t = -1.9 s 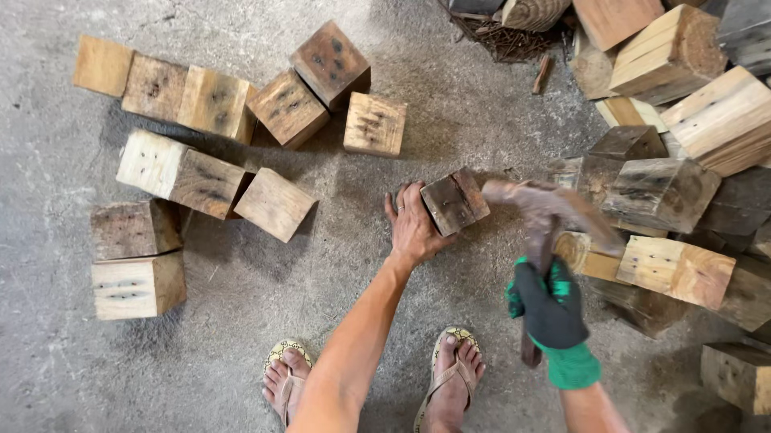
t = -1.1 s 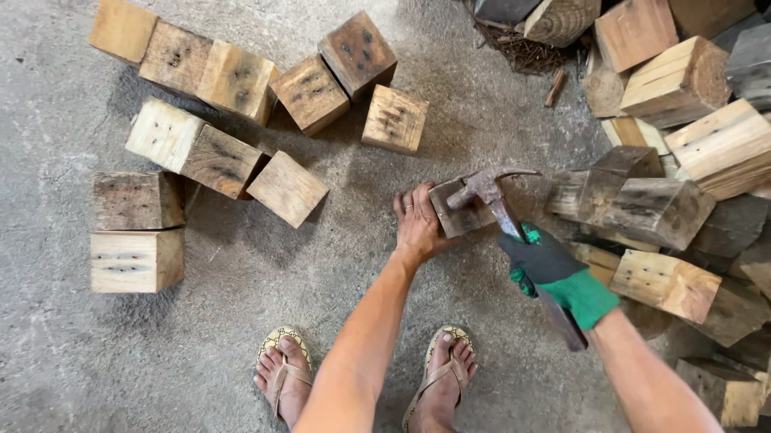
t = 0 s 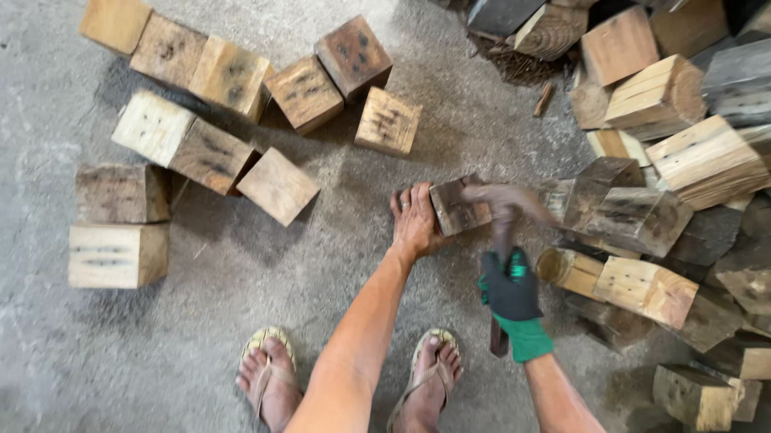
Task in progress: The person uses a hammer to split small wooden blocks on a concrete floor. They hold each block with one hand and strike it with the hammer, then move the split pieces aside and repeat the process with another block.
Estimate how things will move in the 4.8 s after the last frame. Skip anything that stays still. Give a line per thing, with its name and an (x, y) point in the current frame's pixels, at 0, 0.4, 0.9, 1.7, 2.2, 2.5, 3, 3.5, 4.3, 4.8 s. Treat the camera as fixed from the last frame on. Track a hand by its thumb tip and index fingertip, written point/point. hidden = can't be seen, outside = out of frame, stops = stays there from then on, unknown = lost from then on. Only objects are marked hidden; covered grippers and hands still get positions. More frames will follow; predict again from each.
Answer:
rusty claw hammer: (504, 231) (486, 236) (558, 263) (511, 251) (515, 260) (696, 359) (524, 255) (525, 263) (502, 312) (523, 306)
dark brown wooden block: (460, 206) (462, 205) (461, 201) (466, 210) (463, 208) (462, 210) (458, 209) (469, 216) (455, 232) (447, 243)
left hand: (457, 240)/(427, 181) (461, 241)/(434, 180) (456, 235)/(433, 174) (462, 243)/(430, 179) (455, 246)/(430, 182) (456, 245)/(430, 186) (456, 246)/(427, 184) (458, 255)/(432, 194) (425, 260)/(409, 222) (467, 299)/(409, 251)
right hand: (489, 257)/(491, 257) (479, 256)/(488, 256) (500, 253)/(502, 257) (499, 279)/(508, 278) (488, 275)/(496, 279) (588, 309)/(595, 309) (495, 278)/(505, 278) (497, 274)/(506, 274) (481, 319)/(482, 321) (509, 316)/(504, 320)

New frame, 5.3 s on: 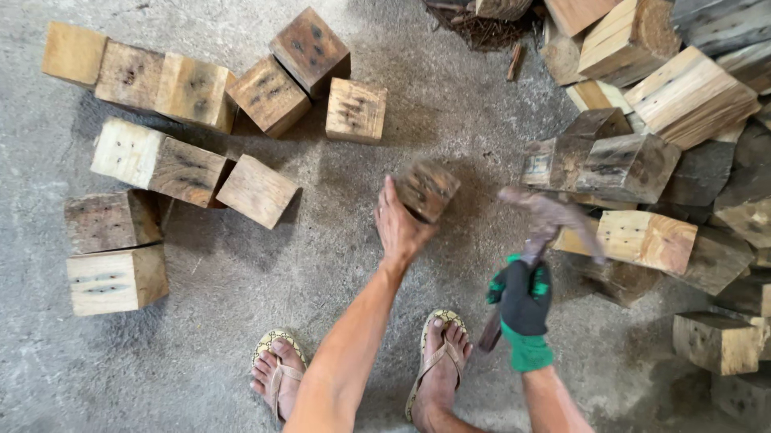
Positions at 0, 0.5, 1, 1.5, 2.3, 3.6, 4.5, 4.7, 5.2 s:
rusty claw hammer: (536, 241) (496, 200) (483, 208) (498, 213) (551, 200) (505, 252) (490, 298) (472, 293) (494, 284)
dark brown wooden block: (428, 191) (424, 173) (423, 172) (425, 172) (432, 174) (438, 189) (437, 193) (373, 181) (301, 128)
left hand: (440, 226)/(387, 175) (430, 208)/(387, 168) (431, 206)/(387, 164) (436, 208)/(393, 163) (440, 212)/(396, 164) (444, 224)/(401, 177) (437, 226)/(396, 181) (389, 211)/(348, 177) (358, 150)/(340, 106)
right hand: (516, 260)/(512, 263) (477, 219)/(480, 219) (468, 223)/(473, 219) (485, 229)/(490, 224) (521, 235)/(525, 226) (480, 269)/(486, 274) (480, 303)/(480, 317) (462, 306)/(457, 322) (487, 291)/(484, 304)

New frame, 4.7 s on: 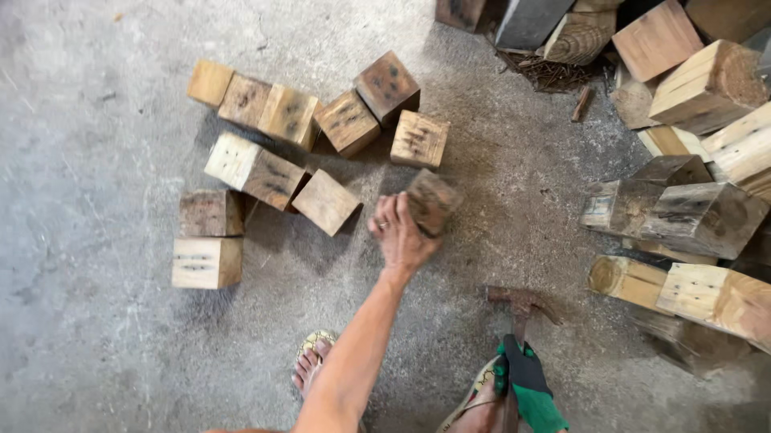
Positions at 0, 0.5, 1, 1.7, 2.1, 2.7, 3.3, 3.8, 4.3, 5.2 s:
rusty claw hammer: (519, 325) (545, 320) (552, 340) (528, 337) (512, 333) (513, 301) (467, 245) (452, 253) (463, 239) (487, 257)
dark brown wooden block: (430, 202) (377, 148) (368, 164) stops
weathered wooden block with black streaks: (702, 219) (702, 219) (708, 222) (468, 215) (445, 217) (426, 232) (442, 243) (445, 241) (445, 238) (458, 230)
left hand: (442, 230)/(407, 193) (419, 171)/(407, 130) (769, 264)/outside (466, 238)/(506, 177) (404, 228)/(425, 174) (397, 249)/(405, 184) (399, 255)/(449, 203) (403, 254)/(457, 207) (410, 248)/(456, 193) (426, 253)/(471, 191)
right hand: (508, 337)/(501, 353) (537, 325)/(532, 339) (541, 342)/(537, 352) (516, 343)/(508, 358) (498, 343)/(491, 336) (496, 326)/(506, 315) (457, 270)/(471, 248) (454, 279)/(469, 255) (460, 264)/(474, 248) (480, 275)/(492, 259)

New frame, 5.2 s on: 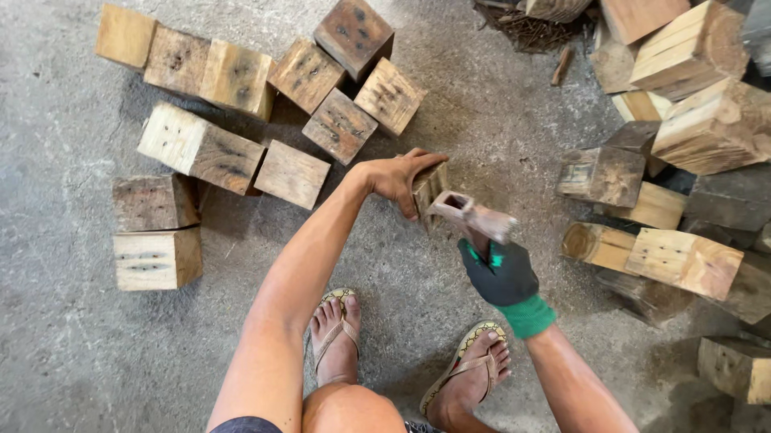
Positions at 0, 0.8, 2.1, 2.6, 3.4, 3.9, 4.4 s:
rusty claw hammer: (473, 225) (454, 193) (466, 236) (486, 253) (494, 246) (498, 254) (473, 231)
weathered wooden block with black streaks: (429, 192) (406, 176) (440, 182) (437, 187) stops
left hand: (407, 223)/(449, 155) (387, 203)/(414, 134) (418, 207)/(433, 141) (426, 192)/(436, 135) (416, 209)/(432, 142) (431, 225)/(407, 162) (431, 226)/(407, 158)
right hand: (467, 244)/(478, 226) (446, 216)/(453, 207) (452, 243)/(445, 253) (476, 244)/(477, 235) (480, 253)/(473, 254) (478, 264)/(482, 259) (463, 244)/(469, 232)

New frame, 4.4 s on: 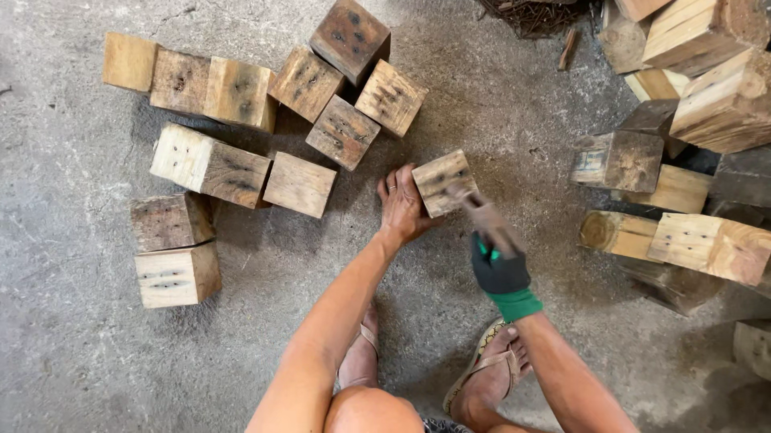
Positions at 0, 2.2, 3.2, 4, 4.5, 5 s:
rusty claw hammer: (488, 226) (523, 209) (610, 258) (627, 224) (523, 218) (519, 215)
weathered wooden block with black streaks: (445, 183) (463, 198) (466, 198) (461, 197) (454, 194) (454, 188)
left hand: (446, 223)/(416, 157) (457, 227)/(435, 163) (459, 228)/(436, 163) (464, 225)/(430, 166) (459, 224)/(429, 163) (457, 219)/(423, 160)
right hand: (478, 240)/(483, 227) (512, 225)/(528, 224) (530, 238)/(539, 227) (597, 247)/(598, 249) (514, 233)/(516, 236) (515, 236)/(527, 236)

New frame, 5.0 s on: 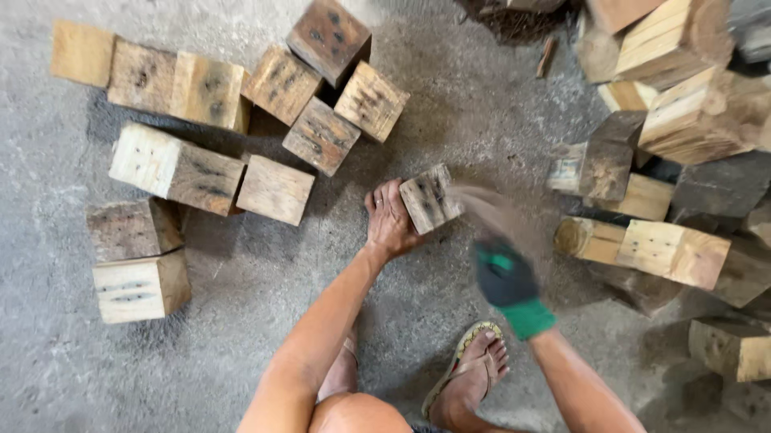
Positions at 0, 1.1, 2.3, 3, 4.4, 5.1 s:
rusty claw hammer: (494, 226) (488, 232) (547, 232) (481, 301) (483, 309) (478, 299)
weathered wooden block with black streaks: (431, 198) (431, 202) (432, 207) (373, 208) (352, 160) (352, 160)
pale wooden block with pinkish grain: (673, 254) (673, 254) (673, 254) (673, 254) (619, 258) (342, 61)
left hand: (434, 229)/(400, 170) (433, 235)/(400, 177) (431, 244)/(400, 179) (389, 238)/(339, 194) (582, 252)/(626, 230) (352, 120)/(311, 45)
right hand: (490, 247)/(501, 246) (479, 257)/(482, 247) (504, 261)/(514, 266) (468, 312)/(469, 322) (476, 318)/(474, 327) (473, 311)/(466, 321)

